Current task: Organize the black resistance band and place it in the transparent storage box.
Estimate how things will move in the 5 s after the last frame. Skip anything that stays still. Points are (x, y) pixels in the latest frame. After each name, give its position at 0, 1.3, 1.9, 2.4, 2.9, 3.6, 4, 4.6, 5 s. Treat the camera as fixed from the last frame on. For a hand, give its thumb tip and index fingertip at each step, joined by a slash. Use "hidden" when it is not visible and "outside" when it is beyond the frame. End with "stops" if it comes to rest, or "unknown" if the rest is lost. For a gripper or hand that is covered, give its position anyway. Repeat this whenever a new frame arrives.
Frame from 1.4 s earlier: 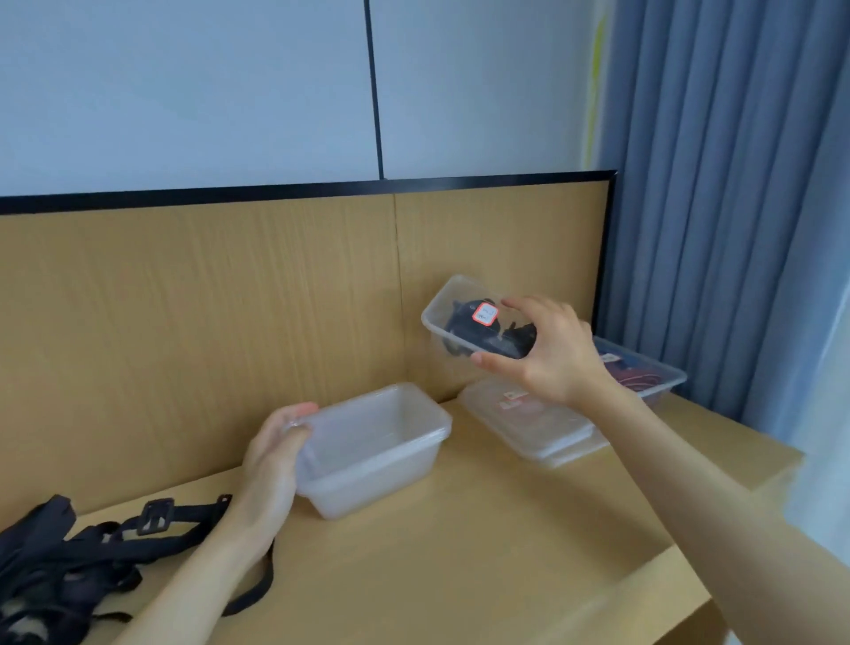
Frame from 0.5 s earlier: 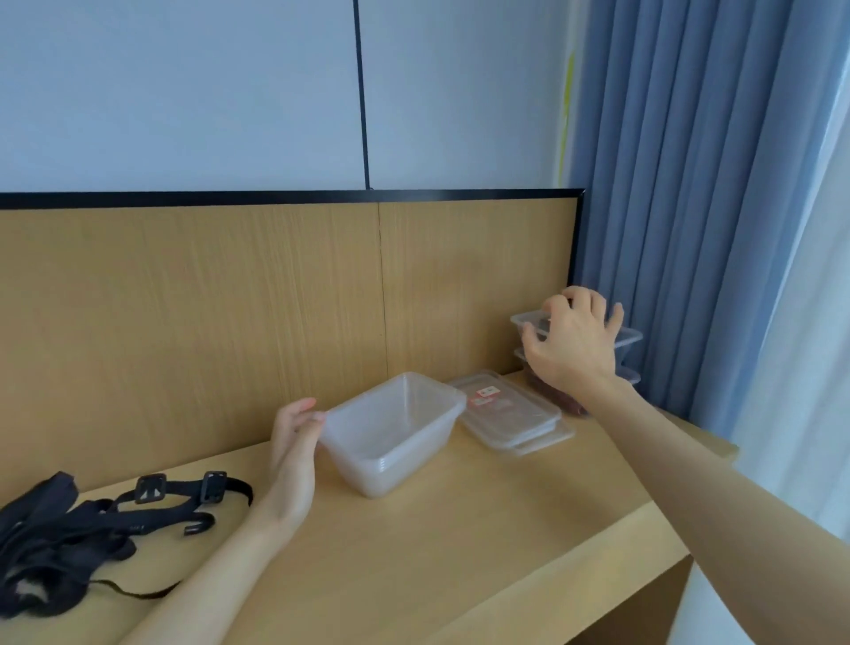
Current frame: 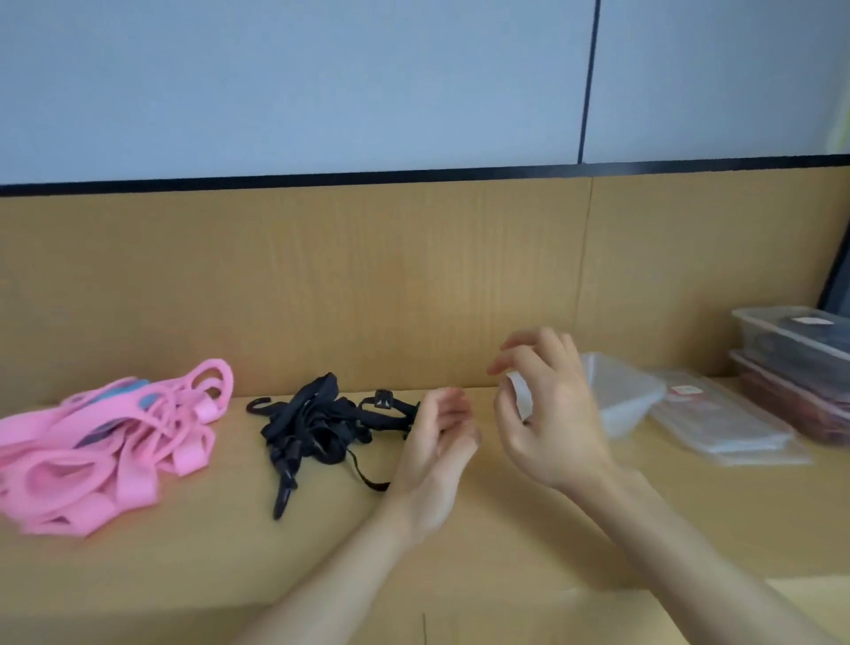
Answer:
black resistance band with hooks: hidden hidden (395, 368) (414, 361) (413, 280) (420, 281) (457, 293) (512, 247) (540, 255)
left hand: (476, 429)/(471, 397) (274, 405)/(277, 391) (401, 340)/(403, 333) (392, 354)/(403, 331) (414, 299)/(415, 278) (366, 297)/(395, 339) (441, 409)/(414, 381) (505, 412)/(496, 401) (414, 373)/(429, 362)
right hand: (508, 381)/(497, 374) (392, 400)/(395, 378) (390, 371)/(397, 340) (419, 321)/(423, 322) (427, 189)/(436, 190) (494, 107)/(497, 114) (503, 112)/(507, 119) (583, 43)/(569, 57) (695, 62)/(680, 71)

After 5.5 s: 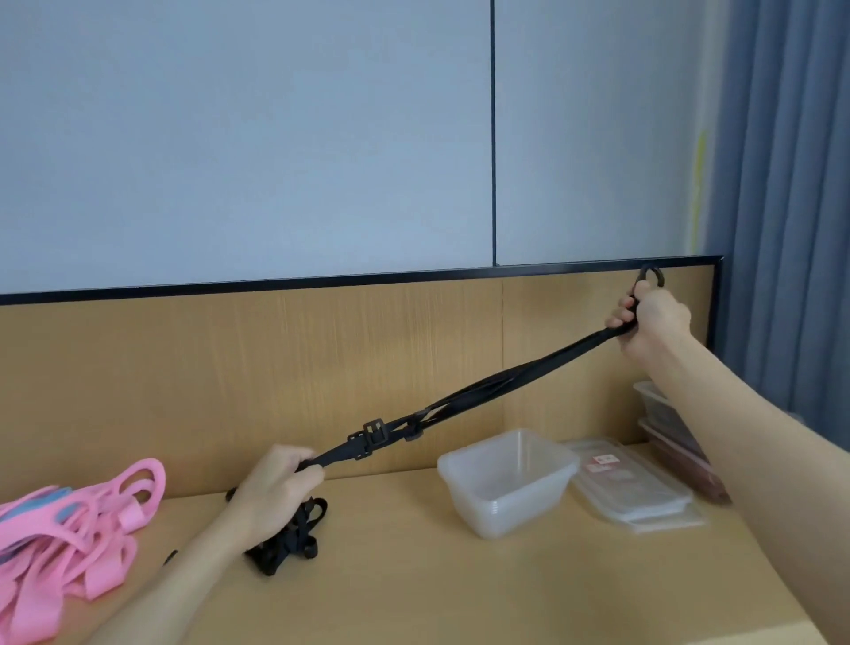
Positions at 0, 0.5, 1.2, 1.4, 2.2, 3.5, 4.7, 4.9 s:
black resistance band with hooks: (478, 392) (472, 379) (427, 301) (438, 307) (519, 327) (378, 292) (426, 325) (409, 313)
left hand: (321, 469)/(301, 484) (325, 392)/(324, 386) (275, 263)/(298, 254) (310, 268)/(332, 261) (434, 351)/(419, 361) (349, 261)/(367, 264) (413, 313)/(410, 327) (392, 296)/(394, 314)
right hand: (635, 295)/(628, 296) (619, 297)/(612, 300) (550, 284)/(547, 286) (570, 281)/(565, 284) (640, 269)/(629, 269) (457, 299)/(448, 306) (517, 253)/(507, 259) (478, 267)/(466, 275)

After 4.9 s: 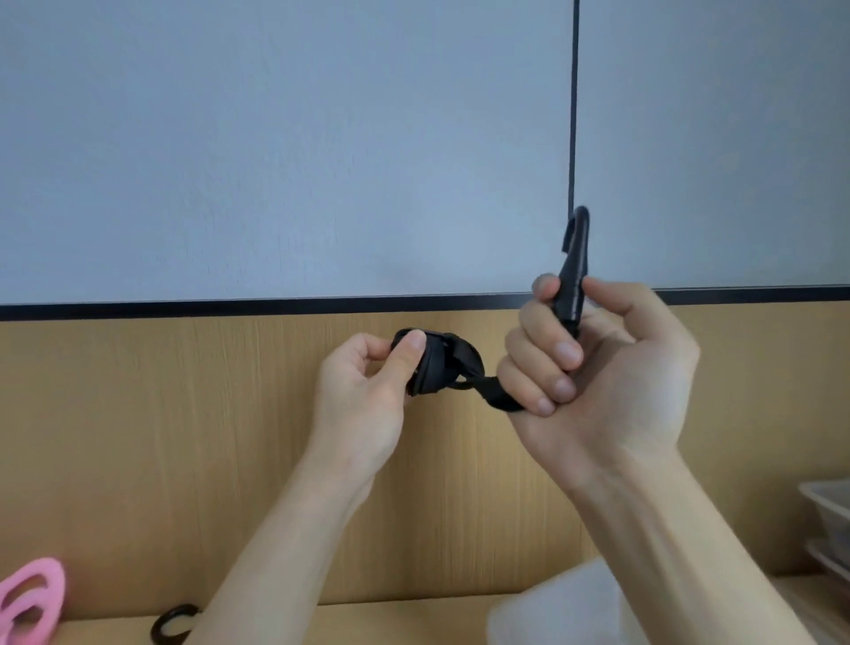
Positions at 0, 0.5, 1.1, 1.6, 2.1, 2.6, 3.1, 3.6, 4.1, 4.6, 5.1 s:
black resistance band with hooks: (445, 364) (412, 326) (509, 441) (507, 438) (475, 410) (413, 380) (424, 368) (421, 378) (474, 345) (563, 483) (558, 533)
left hand: (417, 331)/(417, 361) (372, 301)/(401, 304) (505, 378)/(496, 421) (486, 389)/(483, 419) (467, 368)/(490, 403) (403, 331)/(426, 351) (398, 324)/(417, 342) (395, 340)/(417, 363) (470, 376)/(452, 351) (550, 471)/(541, 448) (555, 536)/(513, 489)
right hand: (581, 288)/(561, 303) (525, 337)/(509, 350) (557, 335)/(546, 350) (570, 326)/(583, 358) (473, 387)/(456, 354) (411, 379)/(388, 372) (415, 397)/(413, 324) (412, 407)/(404, 332) (473, 359)/(478, 333) (563, 494)/(555, 453) (549, 551)/(537, 472)

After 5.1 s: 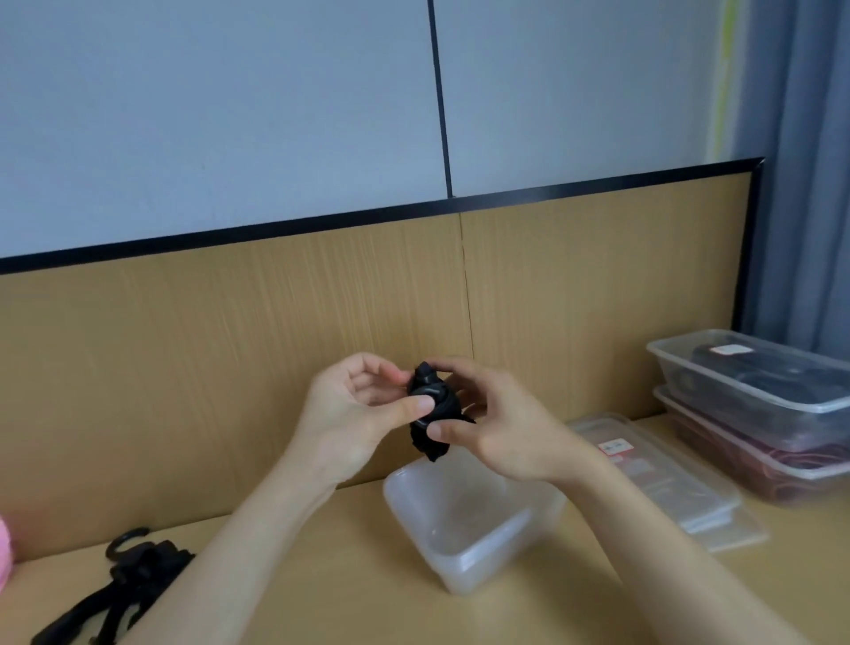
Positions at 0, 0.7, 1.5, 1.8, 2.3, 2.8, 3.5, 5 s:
open transparent storage box: (471, 519) (452, 527) (427, 550) stops
black resistance band with hooks: (436, 410) (420, 440) (384, 500) (382, 504) (381, 510) (369, 511) (379, 515) (379, 519)
black resistance band with hooks: (137, 581) (137, 581) (137, 581) (137, 581) (137, 581) (137, 581) (137, 581) (166, 589)
left hand: (429, 411)/(400, 382) (445, 589)/(387, 430) (384, 519)/(387, 450) (368, 512)/(393, 471) (354, 515)/(365, 479) (375, 512)/(356, 503) (378, 505)/(373, 493) outside/(10, 609)
right hand: (429, 425)/(419, 365) (417, 448)/(409, 399) (390, 533)/(399, 479) (366, 523)/(392, 483) (405, 521)/(397, 474) (372, 533)/(391, 478) (384, 515)/(399, 481) (87, 644)/(127, 592)

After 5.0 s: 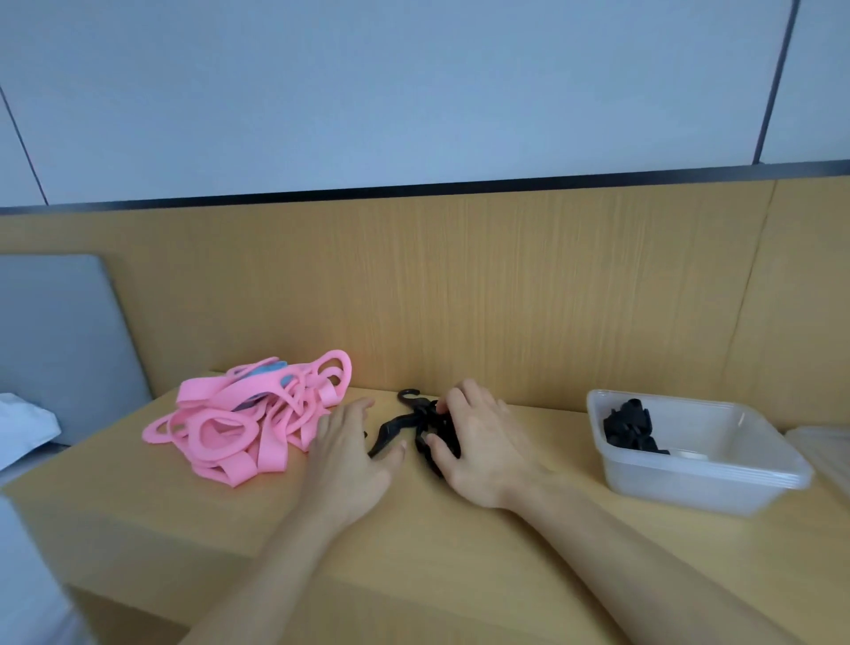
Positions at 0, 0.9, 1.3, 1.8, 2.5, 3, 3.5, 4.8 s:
black resistance band with hooks: (430, 431) (443, 424) (463, 391) (519, 418) (561, 489) (553, 434) (568, 463) (519, 417)
left hand: (398, 444)/(372, 402) (401, 381)/(414, 366) (438, 343)/(444, 317) (464, 359)/(466, 343) (449, 324)/(463, 322) (503, 342)/(520, 332) (531, 438)/(543, 446) (453, 338)/(448, 343)
right hand: (428, 433)/(440, 415) (452, 411)/(465, 374) (455, 356)/(449, 373) (476, 320)/(471, 337) (509, 384)/(502, 428) (526, 427)/(530, 424) (559, 407)/(544, 432) (561, 466)/(515, 494)

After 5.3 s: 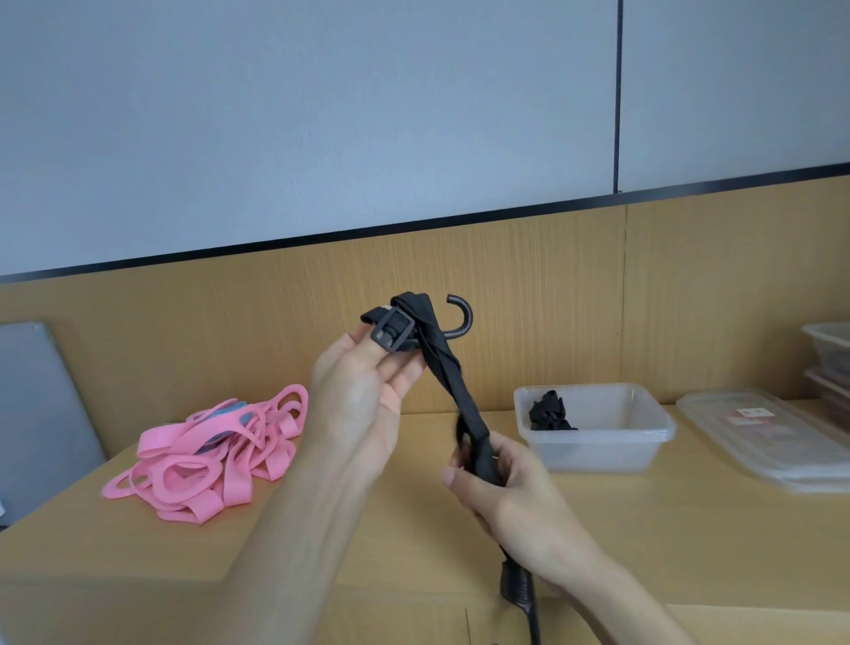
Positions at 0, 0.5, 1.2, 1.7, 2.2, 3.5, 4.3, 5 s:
black resistance band with hooks: (436, 356) (461, 419) (463, 457) (422, 437) (440, 428) (444, 478) (462, 495) (512, 502)
left hand: (399, 328)/(401, 315) (442, 400)/(450, 398) (423, 451)/(418, 461) (378, 413)/(377, 420) (398, 416)/(426, 395) (410, 465)/(417, 468) (425, 479)/(433, 477) (495, 497)/(486, 485)
right hand: (445, 472)/(457, 477) (495, 436)/(515, 462) (487, 390)/(507, 433) (447, 549)/(446, 499) (473, 515)/(474, 489) (470, 514)/(449, 482) (478, 543)/(490, 515) (524, 564)/(516, 462)

